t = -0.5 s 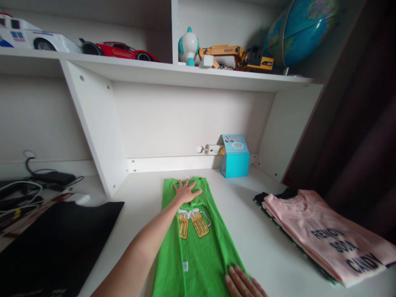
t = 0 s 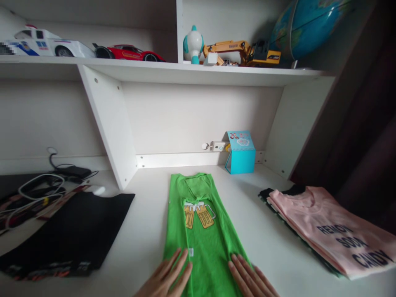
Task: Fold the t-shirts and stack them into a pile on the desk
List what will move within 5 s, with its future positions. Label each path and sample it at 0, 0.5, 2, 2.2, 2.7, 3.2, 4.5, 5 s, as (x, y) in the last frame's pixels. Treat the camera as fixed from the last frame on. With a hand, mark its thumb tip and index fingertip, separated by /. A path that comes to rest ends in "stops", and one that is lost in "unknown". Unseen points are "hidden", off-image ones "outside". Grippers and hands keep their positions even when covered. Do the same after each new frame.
green t-shirt with beer mug print: (201, 235) (206, 248) (210, 224) (208, 214) (212, 223) (214, 220) (335, 222) (325, 220)
left hand: outside/(194, 266) (164, 263)/(170, 259) (183, 218)/(196, 210) (238, 291)/(240, 248) (207, 235)/(201, 209) (190, 223)/(188, 219) (333, 239)/(296, 202) (291, 249)/(272, 211)

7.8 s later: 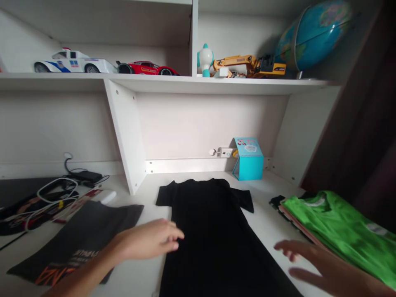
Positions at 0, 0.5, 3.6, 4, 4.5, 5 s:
black t-shirt with white lettering: (213, 239) (213, 239) (213, 239) (222, 234) (211, 236) (215, 241)
right hand: (295, 274)/(278, 252) (246, 197)/(246, 188) (209, 247)/(205, 225) (243, 190)/(247, 189) (199, 173)/(202, 173) (267, 276)/(257, 264)

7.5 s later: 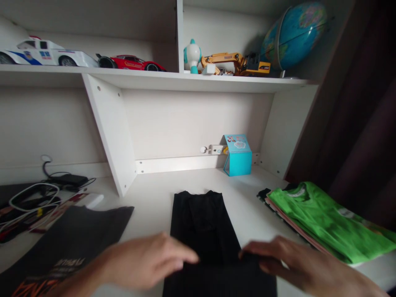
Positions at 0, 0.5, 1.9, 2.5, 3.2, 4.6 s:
black t-shirt with white lettering: (207, 243) (204, 226) (216, 215) (201, 215) (292, 207) (318, 218)
left hand: (180, 237)/(193, 236) (185, 194)/(188, 192) (214, 241)/(219, 235) (181, 209)/(179, 206) (275, 212)/(264, 189) (176, 200)/(181, 198)
right hand: (250, 241)/(235, 235) (212, 191)/(210, 190) (233, 213)/(228, 214) (224, 213)/(227, 214) (306, 190)/(294, 183) (310, 200)/(304, 192)

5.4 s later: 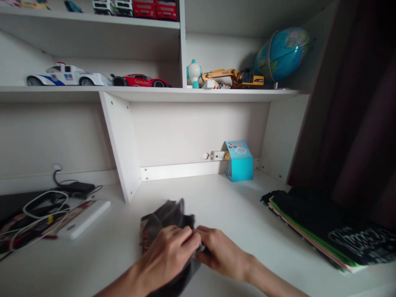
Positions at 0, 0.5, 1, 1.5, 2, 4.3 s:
dark grey t-shirt with orange lettering: (167, 227) (187, 192) (207, 155) (209, 226) stops

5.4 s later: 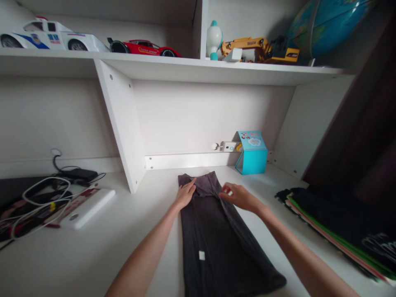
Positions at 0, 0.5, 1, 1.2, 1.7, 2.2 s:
dark grey t-shirt with orange lettering: (220, 235) (218, 233) (231, 246) (222, 218) (216, 216) (226, 193)
left hand: (195, 186)/(196, 180) (205, 241)/(204, 212) (194, 254)/(197, 246) (199, 197)/(195, 196) (193, 194)/(194, 189) (190, 193)/(196, 180)
right hand: (218, 196)/(221, 195) outside/(260, 268) unknown

